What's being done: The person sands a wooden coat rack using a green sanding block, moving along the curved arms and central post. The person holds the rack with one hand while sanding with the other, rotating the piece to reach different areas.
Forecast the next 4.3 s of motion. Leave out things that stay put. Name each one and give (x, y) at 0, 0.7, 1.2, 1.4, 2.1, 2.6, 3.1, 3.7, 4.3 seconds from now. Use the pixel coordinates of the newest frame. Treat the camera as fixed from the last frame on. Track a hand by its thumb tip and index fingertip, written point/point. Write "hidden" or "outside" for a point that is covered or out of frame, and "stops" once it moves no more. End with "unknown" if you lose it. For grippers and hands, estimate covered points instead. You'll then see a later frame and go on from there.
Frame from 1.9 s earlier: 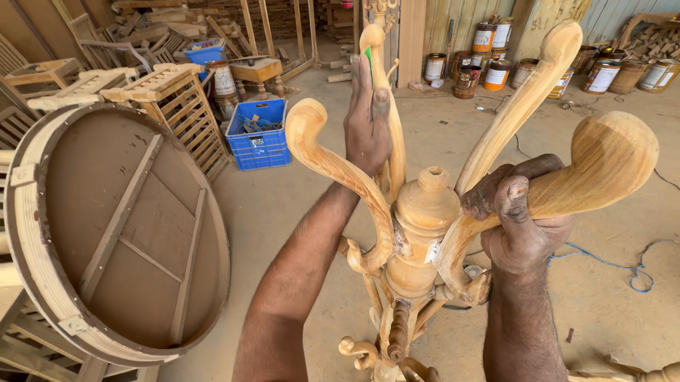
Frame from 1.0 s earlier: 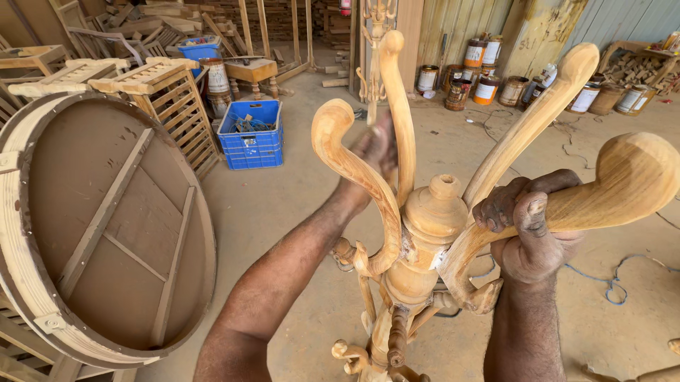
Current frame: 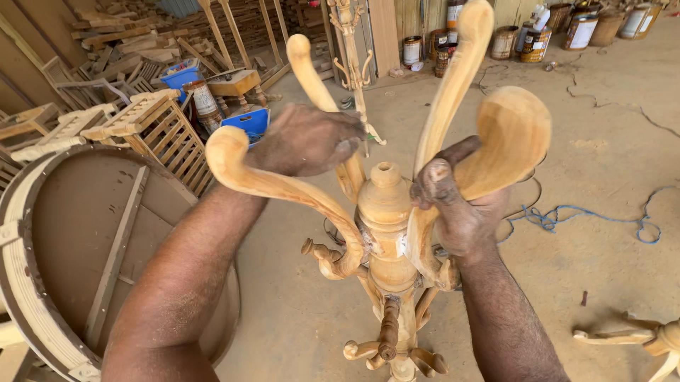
wooden coat rack: (388, 239) (379, 236) (385, 241) (381, 243) (470, 225) (536, 246) (534, 234) (424, 268) (420, 270)
green sanding block: (365, 138) (365, 134) (357, 103) (337, 145) (251, 324) outside (598, 303) hidden hidden
left hand: (356, 120)/(358, 108) (341, 157)/(352, 128) (351, 139)/(359, 101) (339, 205)/(352, 180) (275, 355)/(214, 350) (452, 374)/(335, 345) (599, 342)/(429, 344) (357, 311)/(319, 306) (354, 323)/(323, 320)
right hand: (436, 169)/(445, 170) (424, 164)/(436, 165) (436, 171)/(443, 172) (415, 165)/(424, 169) (350, 250)/(364, 199) (474, 369)/(422, 246) (549, 304)/(546, 247) (365, 185)/(355, 164) (361, 116)/(346, 94)

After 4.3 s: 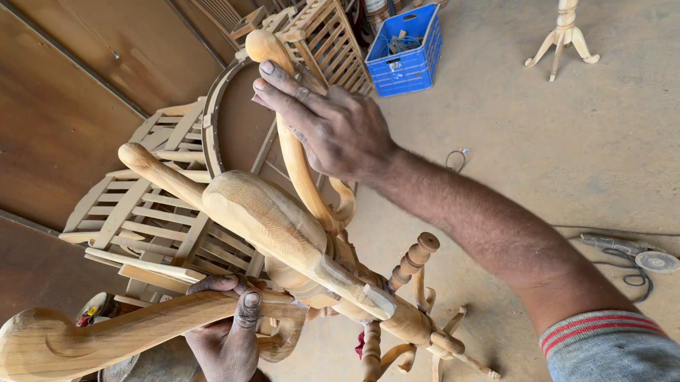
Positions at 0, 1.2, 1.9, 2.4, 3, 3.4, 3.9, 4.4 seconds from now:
wooden coat rack: (324, 284) (312, 277) (298, 276) (301, 268) (299, 249) (308, 235) (310, 231) (313, 236)
left hand: (253, 296)/(230, 284) (258, 292)/(236, 283) (276, 267)/(268, 261) (282, 260)/(277, 252) (280, 251)/(271, 243) (291, 236)/(284, 228) (294, 242)/(289, 233) (297, 244)/(289, 233)
right hand: (298, 122)/(270, 103) (288, 158)/(272, 126) (307, 116)/(274, 109) (287, 111)/(264, 92) (282, 112)/(263, 88) (322, 86)/(306, 75) (265, 89)/(242, 74) (303, 119)/(281, 109)

